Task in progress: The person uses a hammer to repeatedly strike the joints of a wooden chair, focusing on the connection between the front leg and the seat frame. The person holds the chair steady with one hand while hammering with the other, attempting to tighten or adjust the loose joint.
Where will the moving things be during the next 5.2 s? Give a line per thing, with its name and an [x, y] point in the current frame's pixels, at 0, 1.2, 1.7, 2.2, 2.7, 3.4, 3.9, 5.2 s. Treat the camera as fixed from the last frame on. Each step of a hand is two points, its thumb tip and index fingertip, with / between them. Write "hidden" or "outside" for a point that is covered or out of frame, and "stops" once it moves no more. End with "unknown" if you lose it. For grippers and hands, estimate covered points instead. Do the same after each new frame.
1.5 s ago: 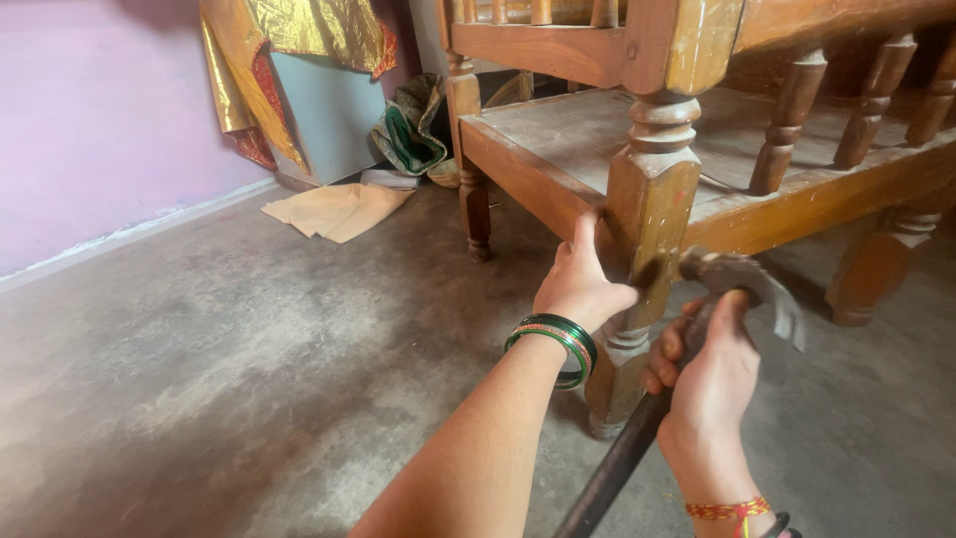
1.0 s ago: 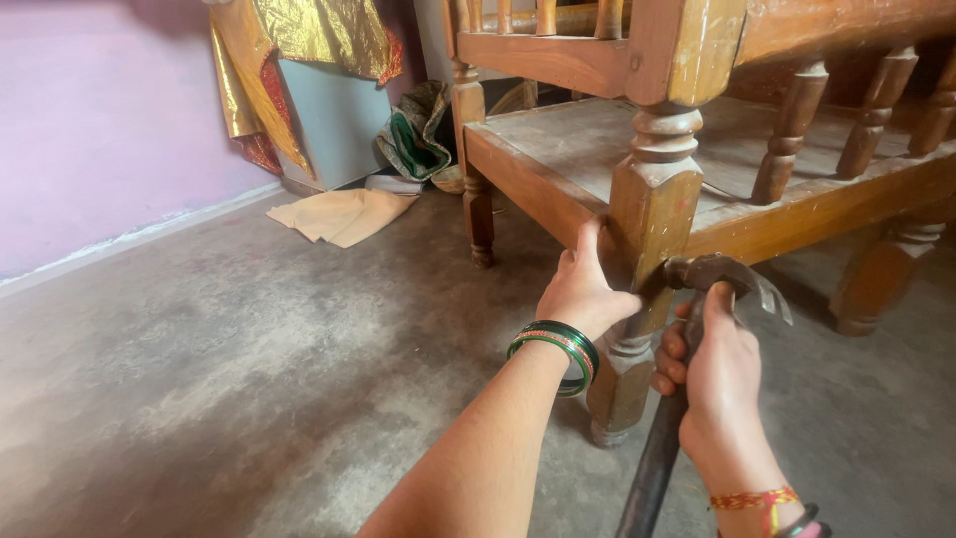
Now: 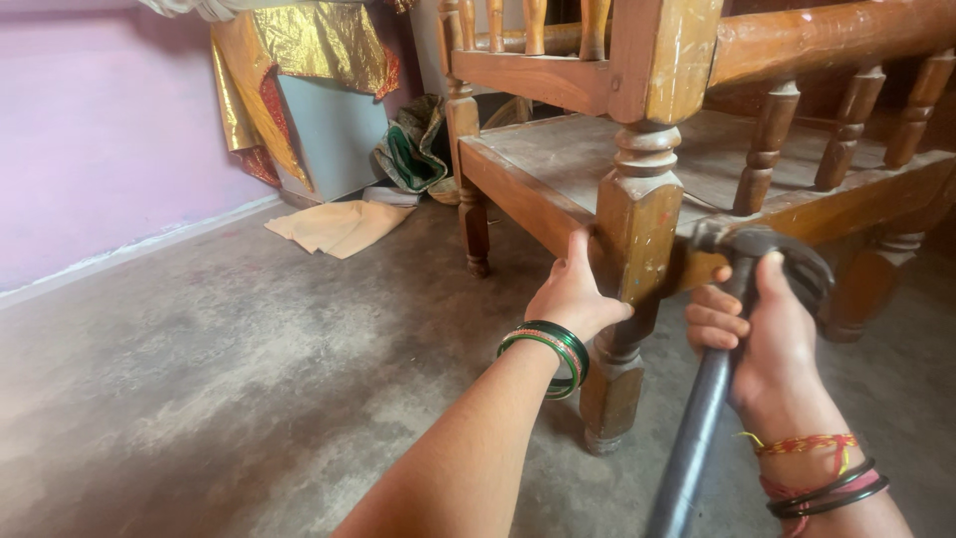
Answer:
claw hammer with dark handle: [751, 247] [739, 251] [759, 246] [777, 248] [740, 251] [750, 257] [747, 233] [713, 242]
left hand: [627, 316]/[587, 227] [649, 290]/[581, 216] stops
right hand: [777, 249]/[729, 278] [763, 259]/[718, 287] [783, 256]/[727, 284] [812, 253]/[750, 276] [764, 255]/[713, 290] [771, 257]/[727, 294] [754, 243]/[719, 279] [719, 255]/[699, 296]

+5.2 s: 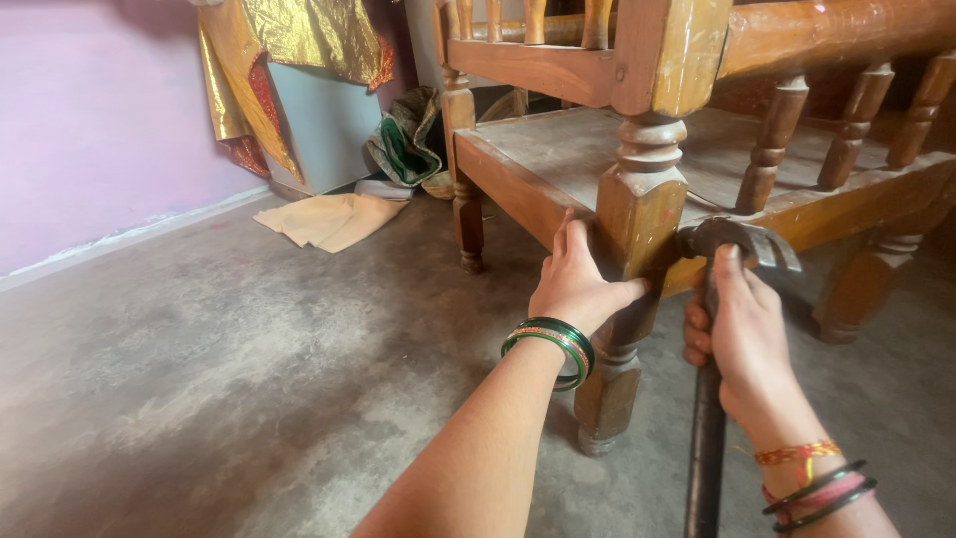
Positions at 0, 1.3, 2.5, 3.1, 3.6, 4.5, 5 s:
claw hammer with dark handle: [720, 238] [755, 240] [741, 252] [717, 277] [749, 283] [714, 267] [703, 274]
left hand: [646, 291]/[574, 213] [646, 291]/[579, 215] [649, 290]/[578, 215] [646, 287]/[585, 217] [636, 299]/[573, 217] [622, 309]/[581, 214] [622, 307]/[581, 215]
right hand: [726, 251]/[704, 293] [775, 252]/[728, 293] [750, 260]/[714, 298] [733, 292]/[691, 322] [768, 298]/[716, 320] [727, 281]/[681, 317] [720, 286]/[674, 322]

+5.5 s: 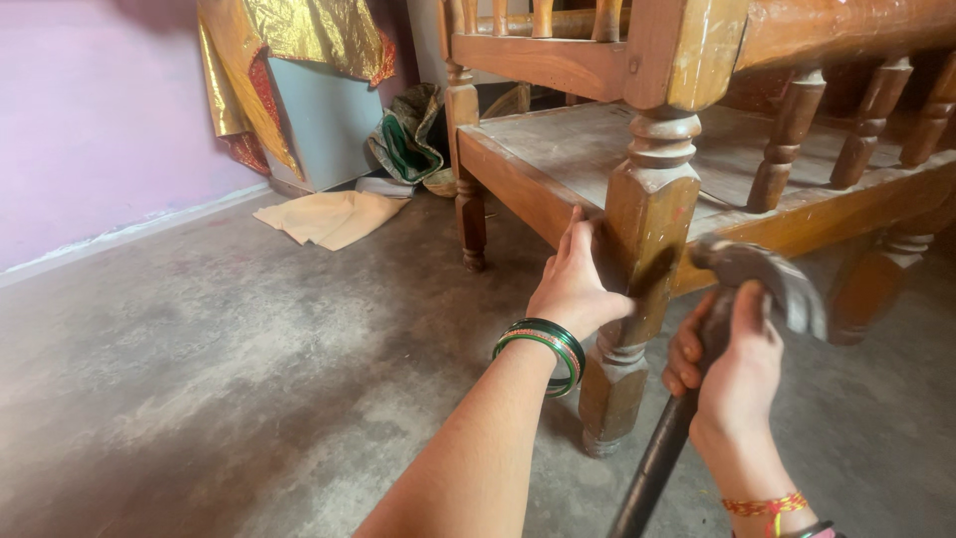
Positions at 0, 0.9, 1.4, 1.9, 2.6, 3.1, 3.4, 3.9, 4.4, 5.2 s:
claw hammer with dark handle: [742, 266] [747, 265] [718, 262] [813, 202] [870, 93] [906, 49] [933, 47] outside [715, 144] [702, 117]
left hand: [630, 308]/[587, 213] [629, 309]/[589, 217] [631, 308]/[590, 214] [664, 240]/[613, 145] [722, 189]/[667, 58] [734, 183]/[680, 60] [746, 187]/[715, 64] [841, 174]/[800, 47] [672, 202]/[679, 58] [623, 164]/[704, 41]
right hand: [765, 281]/[709, 310] [775, 279]/[712, 309] [734, 279]/[688, 317] [747, 218]/[744, 230] [802, 92]/[823, 75] [808, 58]/[852, 29] [841, 52]/[881, 29] outside [701, 184]/[730, 163] [691, 141]/[724, 132]

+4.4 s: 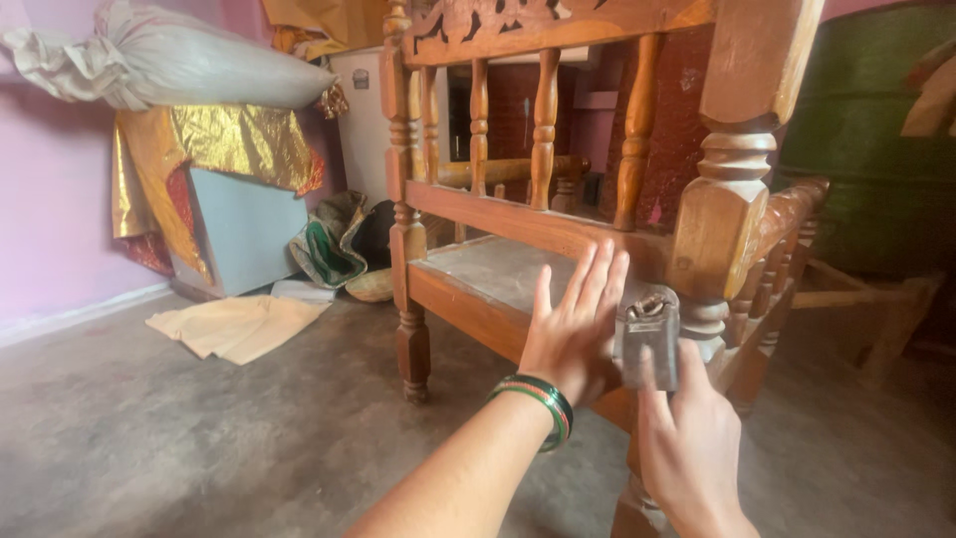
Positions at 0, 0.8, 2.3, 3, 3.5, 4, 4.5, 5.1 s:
claw hammer with dark handle: [650, 329] [640, 312] [640, 323] [636, 330] [660, 317] [651, 325] [658, 314] [660, 313]
left hand: [618, 364]/[613, 259] [576, 332]/[629, 249] [593, 395]/[603, 317] [598, 392]/[603, 320] [602, 393]/[609, 319] [603, 392]/[605, 324] [599, 395]/[605, 324] [605, 395]/[603, 336]
right hand: [646, 363]/[661, 342] [636, 332]/[656, 323] [636, 338]/[663, 336] [633, 345]/[658, 343] [651, 339]/[666, 348] [650, 338]/[673, 345] [648, 335]/[669, 339] [655, 341]/[671, 343]

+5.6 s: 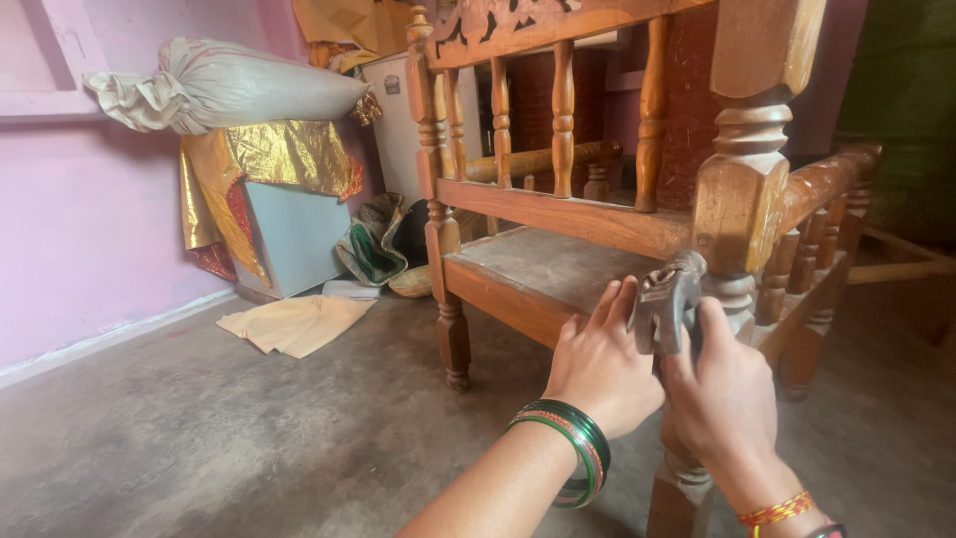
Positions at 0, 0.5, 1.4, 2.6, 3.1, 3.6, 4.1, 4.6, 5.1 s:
claw hammer with dark handle: [668, 299] [692, 287] [687, 318] [654, 431] [661, 424] [648, 417] [645, 415] [630, 409] [633, 415]
left hand: [654, 358]/[645, 286] [640, 365]/[640, 297] [639, 392]/[643, 324] [601, 484]/[598, 416] [616, 478]/[600, 410] [621, 473]/[605, 407] [622, 477]/[610, 410] [619, 480]/[596, 409] [608, 463]/[576, 402]
right hand: [670, 320]/[694, 317] [685, 309]/[712, 308] [684, 333]/[709, 339] [657, 459]/[679, 457] [663, 440]/[680, 433] [655, 446]/[679, 436] [647, 429]/[668, 425] [631, 425]/[654, 414] [635, 431]/[658, 414]

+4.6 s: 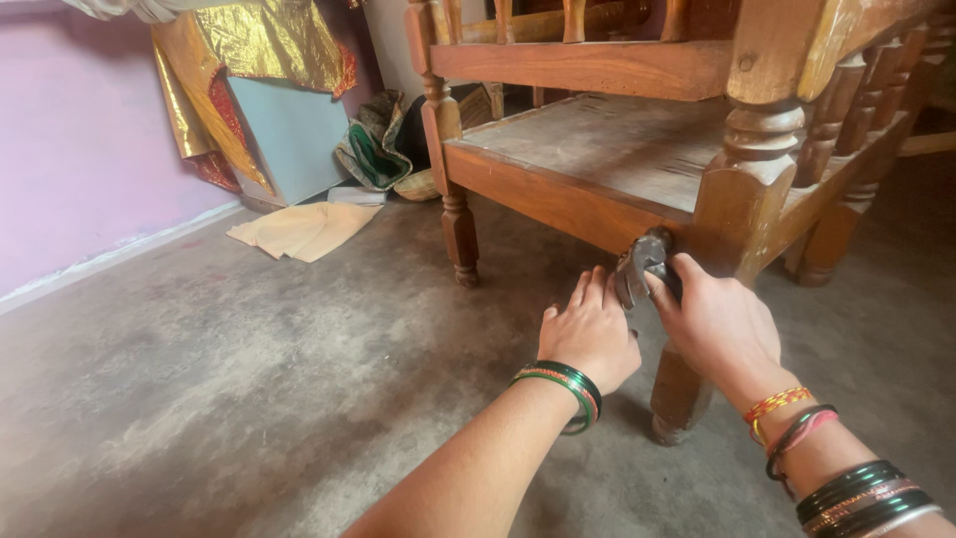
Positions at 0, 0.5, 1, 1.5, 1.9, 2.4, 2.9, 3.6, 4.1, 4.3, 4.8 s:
left hand: [627, 334]/[607, 269] [617, 319]/[585, 263] [605, 315]/[574, 262] [610, 317]/[579, 262] [610, 313]/[579, 263] [609, 315]/[581, 262] [611, 312]/[584, 259] [620, 306]/[591, 248] [624, 304]/[595, 248] [622, 311]/[593, 253] [615, 309]/[589, 253]
right hand: [644, 279]/[670, 270] [648, 285]/[674, 270] [655, 276]/[679, 278] [646, 280]/[666, 263] [638, 284]/[665, 280] [652, 282]/[673, 273] [661, 287]/[686, 281] [660, 276]/[684, 265] [658, 278]/[681, 266] stops

